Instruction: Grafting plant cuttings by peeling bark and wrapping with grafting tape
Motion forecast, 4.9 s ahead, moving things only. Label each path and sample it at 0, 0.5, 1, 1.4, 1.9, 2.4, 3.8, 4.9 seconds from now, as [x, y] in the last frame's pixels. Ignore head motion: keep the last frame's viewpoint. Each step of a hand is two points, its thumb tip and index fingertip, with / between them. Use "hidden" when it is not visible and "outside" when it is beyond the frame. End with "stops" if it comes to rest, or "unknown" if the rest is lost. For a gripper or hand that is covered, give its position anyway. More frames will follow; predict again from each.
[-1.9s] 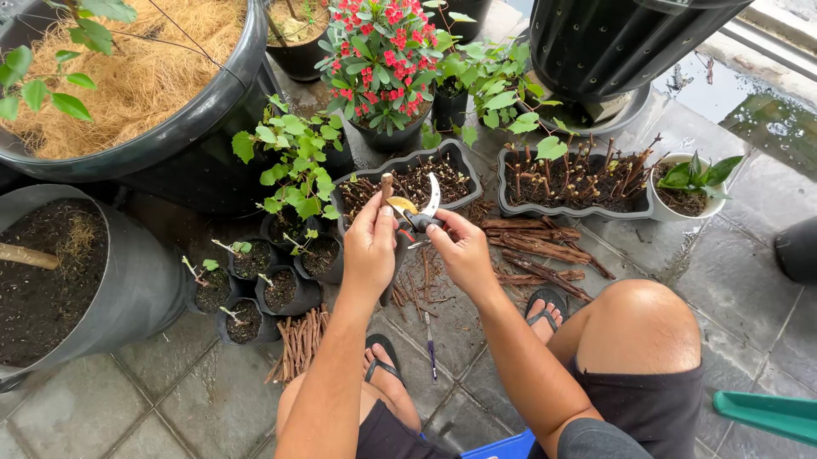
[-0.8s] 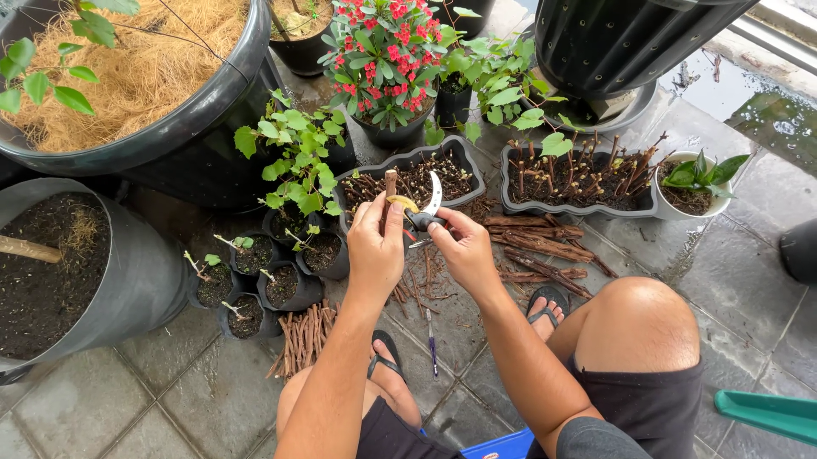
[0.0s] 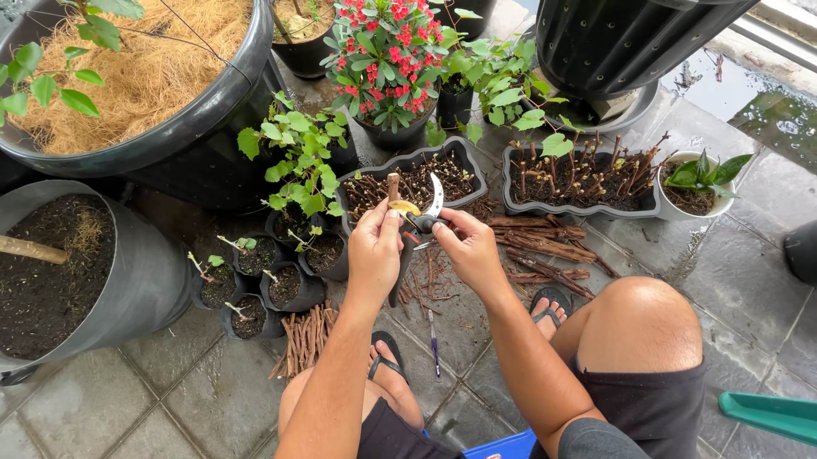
pruning shears with yellow blade: [423, 223] [420, 225] [422, 221] [429, 214] [420, 219] [418, 220] [481, 303] [483, 296]
brown woody plant cutting: [392, 199] [394, 201] [395, 204] [389, 202] [394, 201] [394, 200] [367, 209] [377, 177]
left hand: [394, 214]/[396, 197] [392, 209]/[390, 193] [401, 204]/[403, 209] [388, 202]/[392, 197] [390, 204]/[391, 196] [388, 203]/[393, 203] [349, 197]/[379, 193] [382, 216]/[385, 192]
right hand: [435, 226]/[431, 211] [434, 228]/[428, 212] [438, 223]/[436, 205] [445, 218]/[442, 200] [435, 223]/[430, 206] [437, 222]/[434, 204] [484, 300]/[489, 304] [440, 343]/[440, 335]

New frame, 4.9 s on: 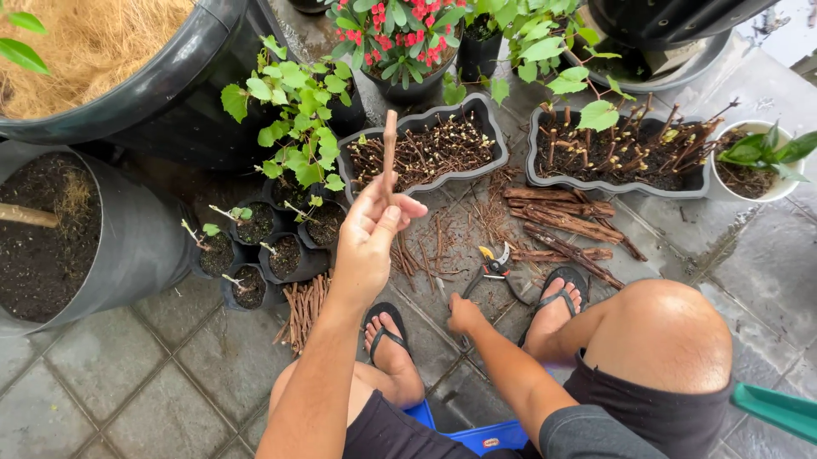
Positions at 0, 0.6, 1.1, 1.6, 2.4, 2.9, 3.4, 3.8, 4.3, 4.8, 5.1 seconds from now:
brown woody plant cutting: [389, 159] [365, 164] [399, 177] [421, 176] [427, 187] [430, 191] [425, 184] [423, 178] [423, 185] [425, 186] [434, 198]
purple and white toothbrush: [452, 312] [461, 185] [466, 272] [476, 349] [508, 277] [511, 299] [492, 351] [476, 352] [529, 262] [502, 315] [526, 311]
left hand: [394, 207]/[399, 178] [371, 202]/[388, 179] [393, 217]/[415, 194] [409, 213]/[426, 189] [411, 217]/[417, 196] [413, 222]/[418, 205] [406, 218]/[411, 202] [405, 219]/[420, 206] [400, 218]/[429, 209] [406, 211]/[434, 240] [416, 215]/[429, 250]
right hand: [452, 316]/[452, 308] [464, 139]/[455, 125] [460, 179]/[453, 160] [466, 217]/[449, 203] [498, 180]/[484, 168] [493, 197]/[482, 182] [484, 221]/[470, 209] [475, 217]/[462, 206] [506, 175]/[499, 156] [492, 196]/[477, 184] [502, 191]/[492, 175]

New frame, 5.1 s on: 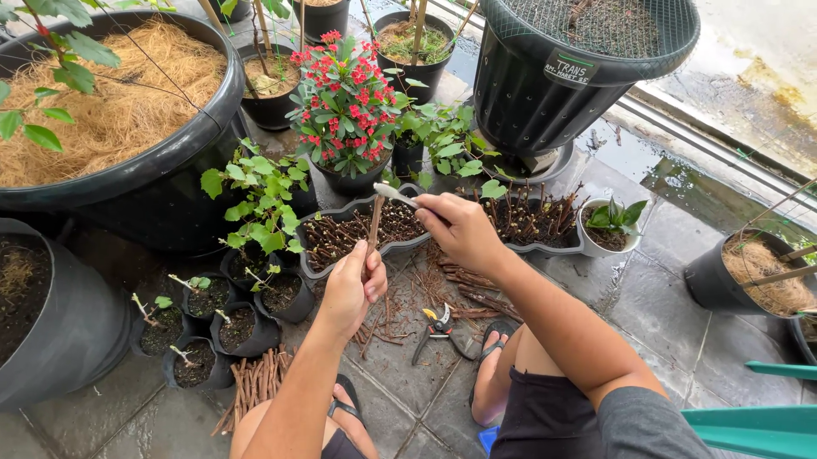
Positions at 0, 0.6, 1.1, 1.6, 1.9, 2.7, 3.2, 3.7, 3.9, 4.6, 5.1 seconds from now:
brown woody plant cutting: [374, 227] [376, 229] [400, 230] [392, 222] [367, 232] [389, 232] [384, 232] stops
purple and white toothbrush: [420, 207] [412, 226] [438, 184] [448, 195] [405, 243] [436, 196] [437, 194] [437, 195] [415, 227] [424, 217] [427, 218]
left hand: [362, 241]/[372, 267] [365, 241]/[360, 276] [382, 247]/[382, 282] [369, 254]/[368, 238] [377, 234]/[398, 231] [379, 243]/[402, 243] [375, 242]/[398, 245] [373, 244]/[394, 248] [373, 243]/[392, 249] [380, 246]/[390, 252] [381, 247]/[390, 250]
right hand: [419, 211]/[412, 203] [417, 228]/[403, 224] [435, 191]/[429, 184] [432, 206]/[435, 206] [386, 251]/[393, 246] [432, 197]/[431, 191] [434, 195]/[432, 191] [433, 198]/[432, 192] [415, 227]/[411, 228] [421, 220]/[418, 218] [423, 221]/[421, 220]

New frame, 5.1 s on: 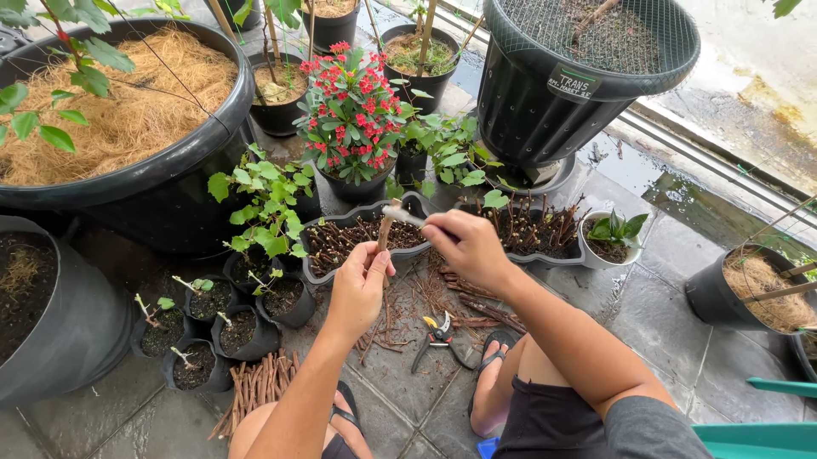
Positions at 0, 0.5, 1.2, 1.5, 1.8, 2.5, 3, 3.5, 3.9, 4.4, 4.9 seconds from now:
purple and white toothbrush: [429, 226] [442, 211] [425, 236] [438, 215] [425, 232] [423, 237] [422, 237] [420, 244] [441, 209] [435, 209] [435, 206]
left hand: [383, 253]/[392, 257] [390, 254]/[390, 246] [387, 254]/[373, 240] [386, 256]/[371, 241] [386, 256]/[371, 242] [383, 254]/[368, 241] [379, 253]/[367, 240] [381, 255]/[369, 243] [393, 254]/[379, 242] stops
right hand: [426, 228]/[423, 227] [440, 212]/[436, 209] [424, 236]/[419, 235] [436, 217]/[433, 211] [423, 234]/[421, 232] [420, 235]/[414, 236] [421, 235]/[416, 235] [419, 246]/[415, 243] [439, 210]/[435, 208] stops

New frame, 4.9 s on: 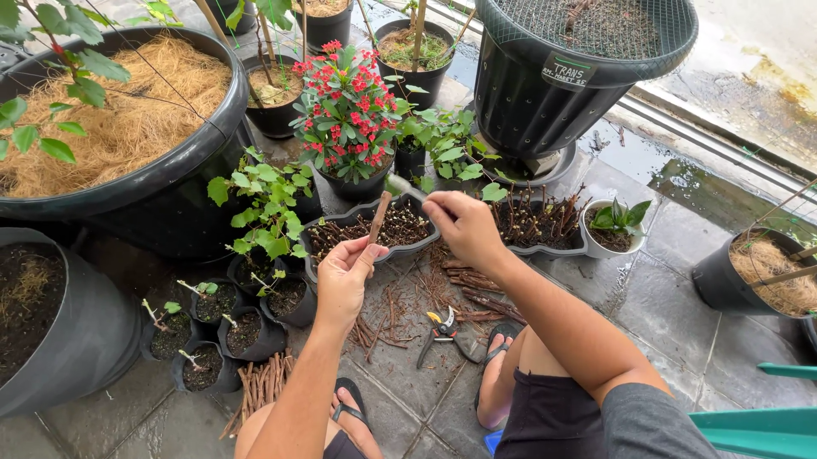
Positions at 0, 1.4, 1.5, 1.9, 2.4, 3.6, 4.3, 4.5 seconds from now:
brown woody plant cutting: [375, 226] [379, 239] [381, 241] [400, 236] [397, 207] [386, 231] [385, 226] [383, 222]
purple and white toothbrush: [429, 201] [418, 245] [425, 216] [436, 208] [454, 207] [423, 229] [434, 213] [420, 246]
left hand: [378, 245]/[374, 237] [367, 246]/[390, 245] [371, 247]/[394, 249] [381, 247]/[398, 246] [387, 243]/[383, 221] [372, 251]/[388, 239] stops
right hand: [427, 205]/[424, 203] [416, 248]/[411, 245] [422, 217]/[418, 221] [421, 224]/[417, 211] [425, 233]/[434, 225] [422, 231]/[416, 230] [432, 215]/[428, 215] [419, 247]/[414, 246]

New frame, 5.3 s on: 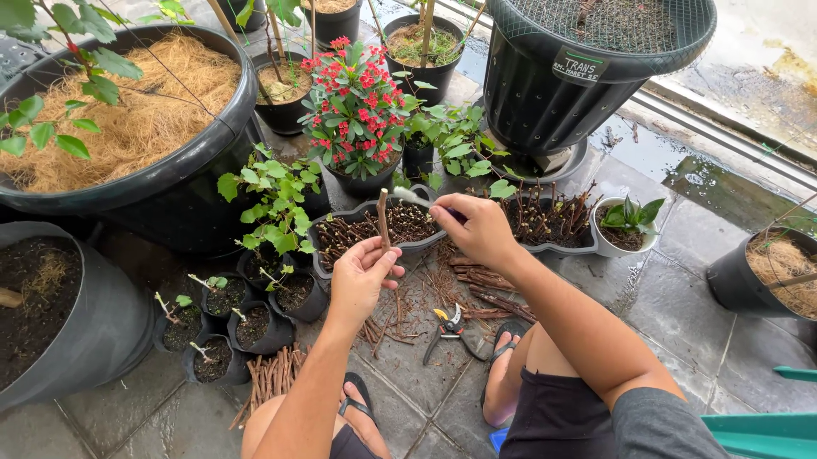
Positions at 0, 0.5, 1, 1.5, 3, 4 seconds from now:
brown woody plant cutting: [384, 229] [383, 228] [383, 228] [414, 236] [408, 256] [297, 231]
purple and white toothbrush: [435, 208] [419, 236] [426, 214] [460, 200] [437, 243] [494, 213]
left hand: [394, 253]/[387, 240] [391, 253]/[383, 240] [392, 250]/[376, 234] [419, 262]/[409, 242] [411, 258]/[406, 243] [305, 226]/[291, 218]
right hand: [433, 210]/[433, 208] [416, 236]/[413, 236] [423, 214]/[421, 218] [413, 222]/[418, 211] [401, 261]/[408, 250] [447, 230]/[450, 200]

